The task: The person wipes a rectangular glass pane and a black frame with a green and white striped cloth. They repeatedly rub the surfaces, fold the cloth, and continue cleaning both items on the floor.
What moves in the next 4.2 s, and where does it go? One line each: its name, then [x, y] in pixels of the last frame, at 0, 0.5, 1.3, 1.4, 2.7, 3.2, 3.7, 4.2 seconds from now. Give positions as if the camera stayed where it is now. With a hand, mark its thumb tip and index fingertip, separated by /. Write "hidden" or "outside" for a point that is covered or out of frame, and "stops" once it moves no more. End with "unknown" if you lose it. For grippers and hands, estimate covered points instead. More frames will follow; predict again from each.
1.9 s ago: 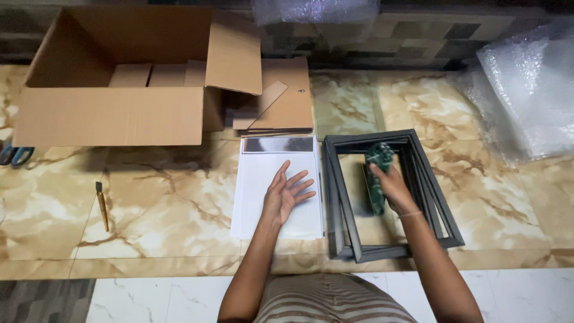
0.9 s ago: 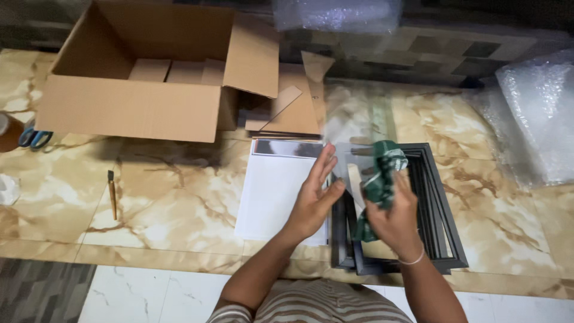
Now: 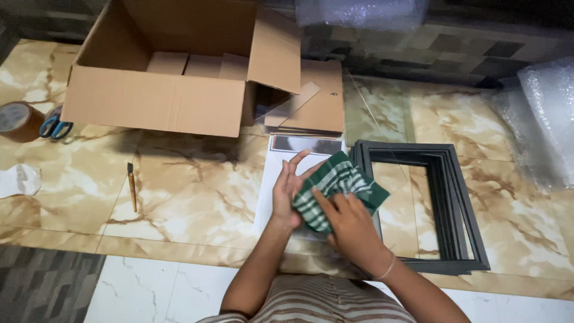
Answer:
green and white striped cloth: [339, 190] [382, 191] [371, 182] [355, 183] [328, 134] [377, 135] [342, 137] [332, 141]
clear rectangular glass pane: [327, 166] [328, 194] [337, 195] [336, 196] [326, 183] [335, 183] stops
left hand: [283, 160]/[304, 149] [294, 165]/[317, 167] [300, 169]/[303, 162] [302, 170]/[302, 161] [307, 168]/[309, 160] stops
right hand: [334, 231]/[316, 190] [370, 217]/[363, 188] [366, 211]/[361, 183] [354, 208]/[346, 186] [314, 154]/[306, 133] [359, 148]/[356, 127] [329, 157]/[318, 134] [322, 159]/[314, 136]

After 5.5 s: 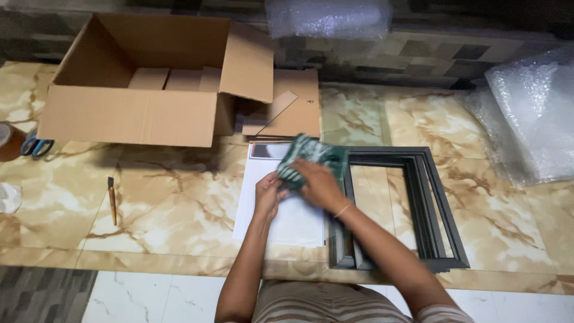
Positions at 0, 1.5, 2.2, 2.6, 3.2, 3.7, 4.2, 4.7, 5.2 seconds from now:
green and white striped cloth: [314, 163] [331, 187] [344, 154] [359, 179] [340, 179] [305, 151] [314, 191] [350, 196] [329, 188]
left hand: [282, 180]/[283, 172] [289, 180]/[290, 171] [287, 180]/[287, 172] [286, 179]/[287, 170] [287, 179]/[287, 171] [287, 178]/[288, 170] [263, 169]/[287, 172] [289, 178]/[286, 172] [288, 178]/[286, 171]
right hand: [307, 188]/[290, 166] [328, 217]/[308, 189] [337, 175]/[323, 153] [352, 205]/[335, 178] [337, 204]/[319, 179] [297, 173]/[281, 150] [314, 222]/[291, 198] [354, 227]/[326, 203] [329, 218]/[306, 188]

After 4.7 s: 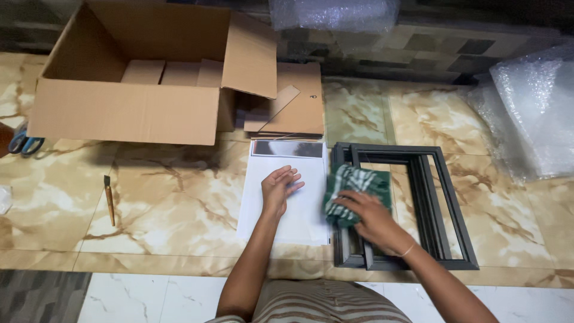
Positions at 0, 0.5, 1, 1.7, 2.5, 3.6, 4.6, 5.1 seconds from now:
green and white striped cloth: [357, 195] [334, 185] [353, 162] [327, 157] [315, 164] [344, 151] [314, 146] [299, 145]
clear rectangular glass pane: [319, 196] [319, 195] [318, 191] [315, 189] [317, 193] [321, 188] [317, 184] [314, 186]
left hand: [293, 175]/[290, 169] [292, 175]/[289, 168] [292, 173]/[289, 166] [289, 175]/[287, 167] [289, 178]/[288, 172] [280, 170]/[278, 163] [281, 165]/[278, 155] [284, 171]/[283, 164]
right hand: [361, 225]/[332, 201] [334, 216]/[312, 186] [341, 183]/[333, 156] [317, 175]/[309, 152] [302, 181]/[294, 157] [334, 172]/[323, 147] [304, 171]/[288, 145] [289, 166]/[275, 141]

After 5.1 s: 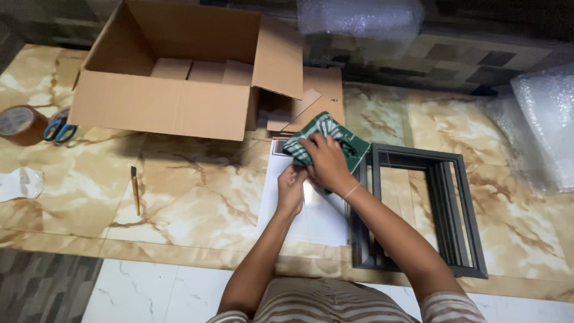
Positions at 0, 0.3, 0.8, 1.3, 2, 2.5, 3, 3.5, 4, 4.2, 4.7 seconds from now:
green and white striped cloth: [326, 145] [319, 142] [365, 144] [385, 146] [355, 140] [340, 153] [381, 146] [390, 206] [403, 190] [397, 191] [410, 182]
clear rectangular glass pane: [336, 187] [330, 187] [331, 189] [338, 188] [352, 186] [344, 194] [338, 184] [330, 175] [346, 167] [350, 162] [371, 167]
left hand: [307, 171]/[306, 163] [301, 174]/[301, 166] [297, 174]/[298, 166] [303, 173]/[303, 166] [319, 171]/[319, 162] [316, 174]/[313, 165] [304, 170]/[305, 162] [286, 164]/[286, 154] [295, 158]/[295, 148] [302, 156]/[303, 145] [341, 167]/[329, 144]
right hand: [314, 165]/[303, 140] [307, 158]/[299, 134] [346, 153]/[343, 129] [365, 158]/[363, 131] [343, 163]/[333, 135] [328, 175]/[316, 153] [367, 159]/[363, 133] [387, 211]/[381, 193] [401, 175]/[403, 165] [394, 185]/[399, 165] [394, 186]/[402, 175]

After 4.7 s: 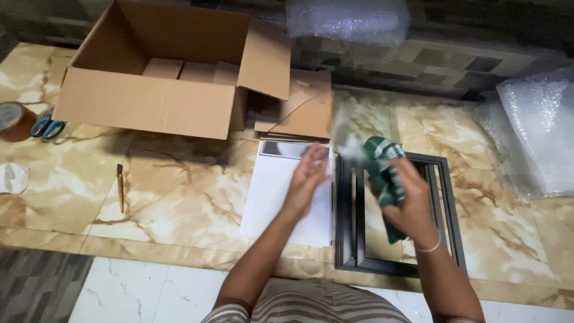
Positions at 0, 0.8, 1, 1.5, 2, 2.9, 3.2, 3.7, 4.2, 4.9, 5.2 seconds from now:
green and white striped cloth: [386, 181] [337, 188] [359, 167] [333, 151] [317, 145] [297, 140] [268, 150] [276, 161] [296, 151] [309, 136] [295, 172]
clear rectangular glass pane: [350, 166] [313, 181] [312, 177] [305, 198] [287, 197] [281, 189] [287, 186] [285, 187] [278, 186] [286, 183] [279, 178]
left hand: [323, 166]/[312, 144] [292, 190]/[291, 161] [287, 197]/[293, 164] [270, 202]/[287, 173] [256, 202]/[276, 178] [255, 191]/[271, 172] [263, 191]/[276, 178] [254, 182]/[267, 171] [254, 185]/[266, 163] [260, 191]/[274, 166] [254, 182]/[262, 159]
right hand: [370, 185]/[378, 174] [331, 212]/[314, 178] [335, 168]/[339, 149] [321, 165]/[308, 134] [298, 152]/[295, 126] [283, 166]/[270, 134] [266, 182]/[244, 148] [261, 192]/[251, 160] [286, 182]/[267, 150] [297, 158]/[289, 126] [276, 209]/[272, 172]

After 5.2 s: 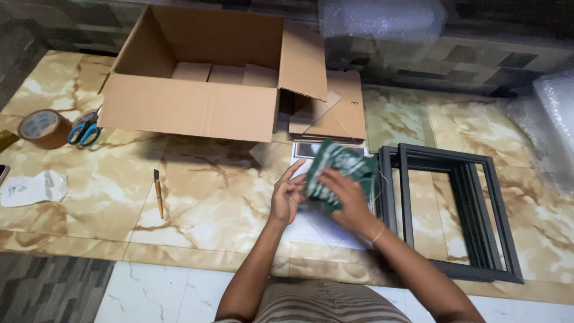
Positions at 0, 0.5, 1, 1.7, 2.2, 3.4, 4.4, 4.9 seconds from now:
green and white striped cloth: [341, 175] [338, 183] [332, 192] [328, 149] [351, 131] [332, 214] [308, 152] [309, 145]
clear rectangular glass pane: [318, 181] [314, 179] [309, 179] [317, 179] [327, 179] [327, 186] [327, 191] [326, 192]
left hand: [293, 186]/[300, 163] [288, 183]/[294, 156] [284, 181]/[289, 155] [290, 184]/[300, 162] [302, 191]/[316, 164] [293, 172]/[319, 164] [329, 170]/[327, 142] [326, 156]/[319, 130]
right hand: [324, 214]/[316, 176] [321, 221]/[313, 184] [323, 230]/[307, 192] [323, 181]/[306, 146] [334, 151]/[328, 117] [375, 190]/[362, 178] [386, 191]/[375, 181] [386, 194]/[376, 184]

